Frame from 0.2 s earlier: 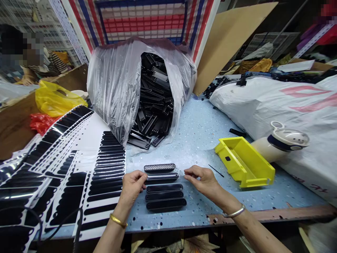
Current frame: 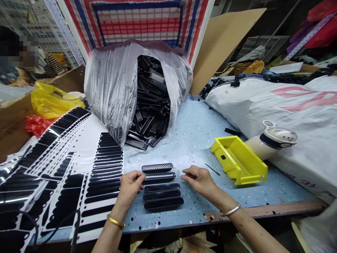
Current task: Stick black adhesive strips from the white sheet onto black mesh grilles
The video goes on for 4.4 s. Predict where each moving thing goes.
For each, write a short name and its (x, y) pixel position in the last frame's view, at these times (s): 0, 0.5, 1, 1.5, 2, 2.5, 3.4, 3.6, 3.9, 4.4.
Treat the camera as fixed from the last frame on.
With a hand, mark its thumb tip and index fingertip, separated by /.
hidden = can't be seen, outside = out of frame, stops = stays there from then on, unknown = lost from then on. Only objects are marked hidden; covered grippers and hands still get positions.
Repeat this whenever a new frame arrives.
black adhesive strip: (160, 176) (164, 176) (171, 176) (160, 177) stops
thin black pick tool: (212, 169) (208, 167) (195, 173) (176, 172) (175, 172) (178, 177) (176, 173) (175, 173) (179, 174) (201, 166)
left hand: (148, 174)/(146, 178) (161, 178)/(162, 177) (168, 179)/(169, 182) (169, 179)/(171, 182) (169, 179)/(173, 178) (169, 179)/(173, 180) (169, 180)/(172, 181) stops
right hand: (182, 176)/(180, 175) (208, 168)/(208, 171) (197, 173)/(196, 178) (182, 175)/(175, 176) (183, 175)/(176, 176) (184, 176)/(181, 182) (180, 175)/(181, 180) (178, 176)/(180, 180) (182, 173)/(183, 180) (182, 172)/(181, 178)

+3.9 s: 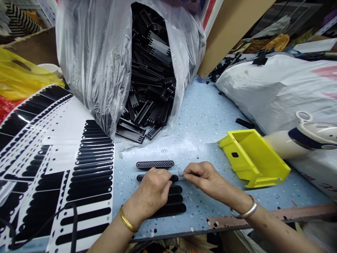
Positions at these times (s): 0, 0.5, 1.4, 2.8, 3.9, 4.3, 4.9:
thin black pick tool: (182, 176) (208, 163) stops
left hand: (168, 181)/(172, 183) (168, 181)/(171, 184) (141, 174)/(144, 169) (140, 175)/(142, 177) stops
right hand: (186, 174)/(186, 182) (186, 173)/(184, 179) (173, 176)/(178, 181) (172, 172)/(179, 177) (172, 172)/(177, 176) (174, 170)/(176, 176) (175, 176)/(173, 177)

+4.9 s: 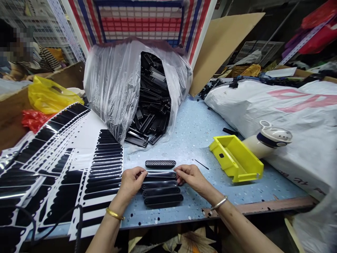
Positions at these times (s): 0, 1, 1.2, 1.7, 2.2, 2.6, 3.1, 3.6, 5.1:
black adhesive strip: (98, 207) (98, 207) (98, 207) (98, 207) (98, 207) (103, 222) (107, 209) (114, 195) (161, 169)
white sheet of black strips: (103, 180) (103, 180) (103, 180) (103, 180) (99, 177) (81, 208) (95, 195) (107, 181) (101, 171)
left hand: (147, 171)/(147, 175) (138, 181)/(142, 172) (129, 175)/(132, 169) (130, 176)/(132, 186) (70, 227)/(73, 245) outside/(80, 239) (84, 224)/(86, 233) (98, 206)/(101, 210) (156, 161)/(152, 163)
right hand: (174, 171)/(173, 175) (173, 173)/(172, 178) (173, 171)/(174, 179) (175, 167)/(177, 172) (97, 233)/(86, 223) (111, 248)/outside (94, 219)/(92, 211) (96, 210)/(103, 207) (168, 170)/(166, 173)

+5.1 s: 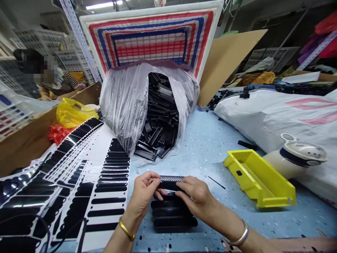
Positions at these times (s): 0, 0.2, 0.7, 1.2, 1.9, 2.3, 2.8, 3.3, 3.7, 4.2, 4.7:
black adhesive strip: (170, 186) (176, 177) (171, 182) (169, 184) stops
left hand: (164, 178)/(160, 180) (156, 174)/(153, 174) (156, 183)/(159, 182) (155, 185)/(158, 180) (155, 185)/(158, 181) (155, 185)/(158, 181) (155, 186)/(158, 182) (154, 177)/(156, 182) (156, 180)/(156, 182) (156, 181)/(157, 184) (154, 182)/(157, 181)
right hand: (178, 189)/(175, 192) (184, 179)/(182, 181) (181, 180)/(177, 180) (177, 181)/(173, 182) (177, 182)/(175, 185) stops

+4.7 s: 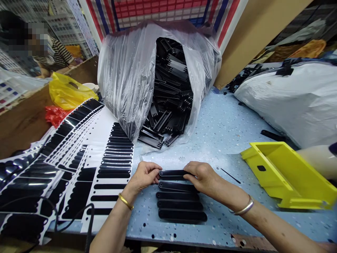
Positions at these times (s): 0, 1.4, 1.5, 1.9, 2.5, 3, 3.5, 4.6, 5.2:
thin black pick tool: (231, 176) (231, 176) (231, 176) (231, 176) (231, 176) (231, 176) (227, 171) (193, 179) (190, 178)
left hand: (160, 171)/(163, 171) (166, 173)/(165, 173) (165, 172)/(165, 173) (166, 173)/(165, 173) (167, 173)/(165, 173) (168, 173)/(165, 173) (164, 169)/(163, 165) (184, 183)/(186, 184) (183, 182)/(184, 185)
right hand: (185, 174)/(184, 178) (187, 177)/(181, 174) (188, 177)/(182, 175) (188, 178)/(182, 176) (189, 179)/(182, 176) (189, 179)/(183, 176) (221, 168)/(217, 170) (202, 181)/(197, 186) (201, 180)/(197, 189)

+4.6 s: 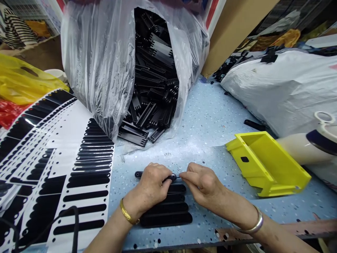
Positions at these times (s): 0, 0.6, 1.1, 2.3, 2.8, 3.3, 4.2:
thin black pick tool: (179, 176) (175, 175) (176, 173) (209, 160) (214, 168) stops
left hand: (169, 181)/(171, 182) (168, 181)/(169, 184) (169, 181)/(171, 181) (169, 179)/(170, 182) (171, 179)/(171, 182) (147, 170)/(151, 169) (148, 172)/(152, 172)
right hand: (187, 179)/(183, 184) (186, 178)/(182, 188) (179, 176)/(180, 180) (217, 159)/(210, 159) (172, 174)/(175, 180) stops

